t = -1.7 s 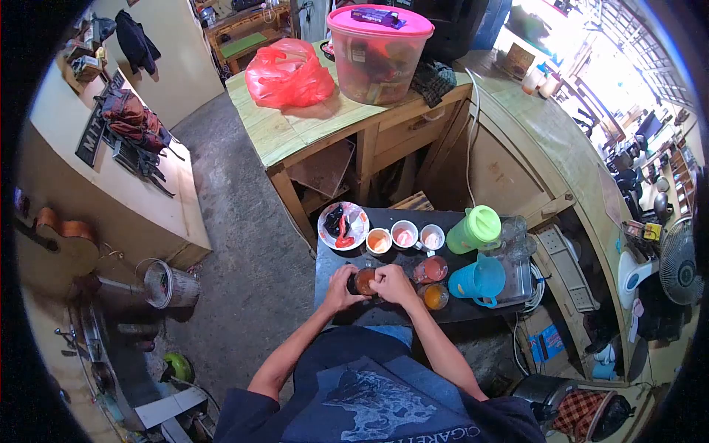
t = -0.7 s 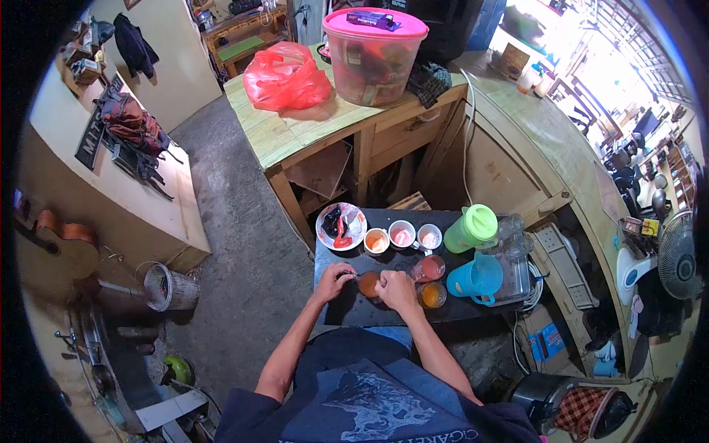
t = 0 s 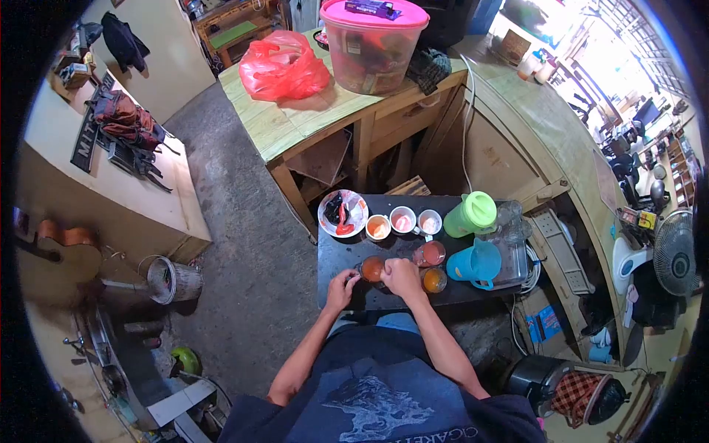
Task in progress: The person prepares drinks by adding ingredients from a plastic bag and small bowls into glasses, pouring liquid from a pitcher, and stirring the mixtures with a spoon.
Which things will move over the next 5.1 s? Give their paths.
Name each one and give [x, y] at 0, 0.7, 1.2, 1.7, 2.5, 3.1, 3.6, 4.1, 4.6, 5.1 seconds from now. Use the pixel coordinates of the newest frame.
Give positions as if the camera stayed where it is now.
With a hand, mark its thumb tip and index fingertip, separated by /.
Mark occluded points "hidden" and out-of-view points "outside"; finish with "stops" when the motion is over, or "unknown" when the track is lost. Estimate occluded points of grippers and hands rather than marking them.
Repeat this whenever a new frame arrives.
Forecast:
left hand: [358, 278]/[357, 275] [358, 277]/[356, 276] [358, 278]/[356, 277] [356, 277]/[356, 277] [357, 278]/[356, 276] [357, 278]/[355, 276] [358, 278]/[357, 277] [358, 278]/[356, 277] [359, 277]/[358, 277] [343, 274]/[347, 276]

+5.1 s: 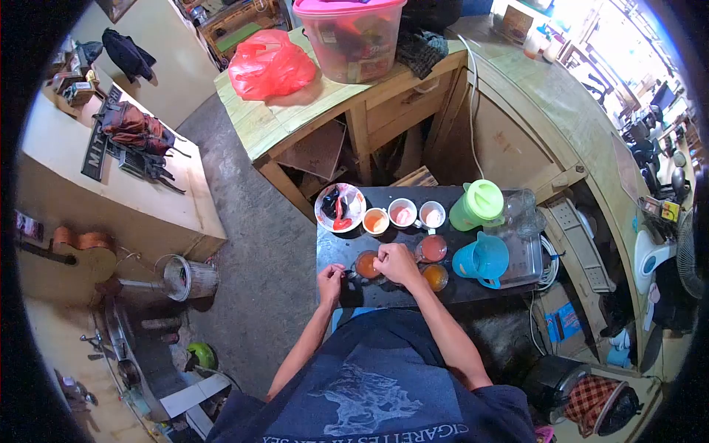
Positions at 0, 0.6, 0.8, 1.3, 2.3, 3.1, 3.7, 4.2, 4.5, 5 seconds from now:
left hand: [339, 270]/[344, 273] [353, 278]/[352, 273] [354, 280]/[355, 275] [355, 278]/[357, 277] [354, 273]/[356, 274] stops

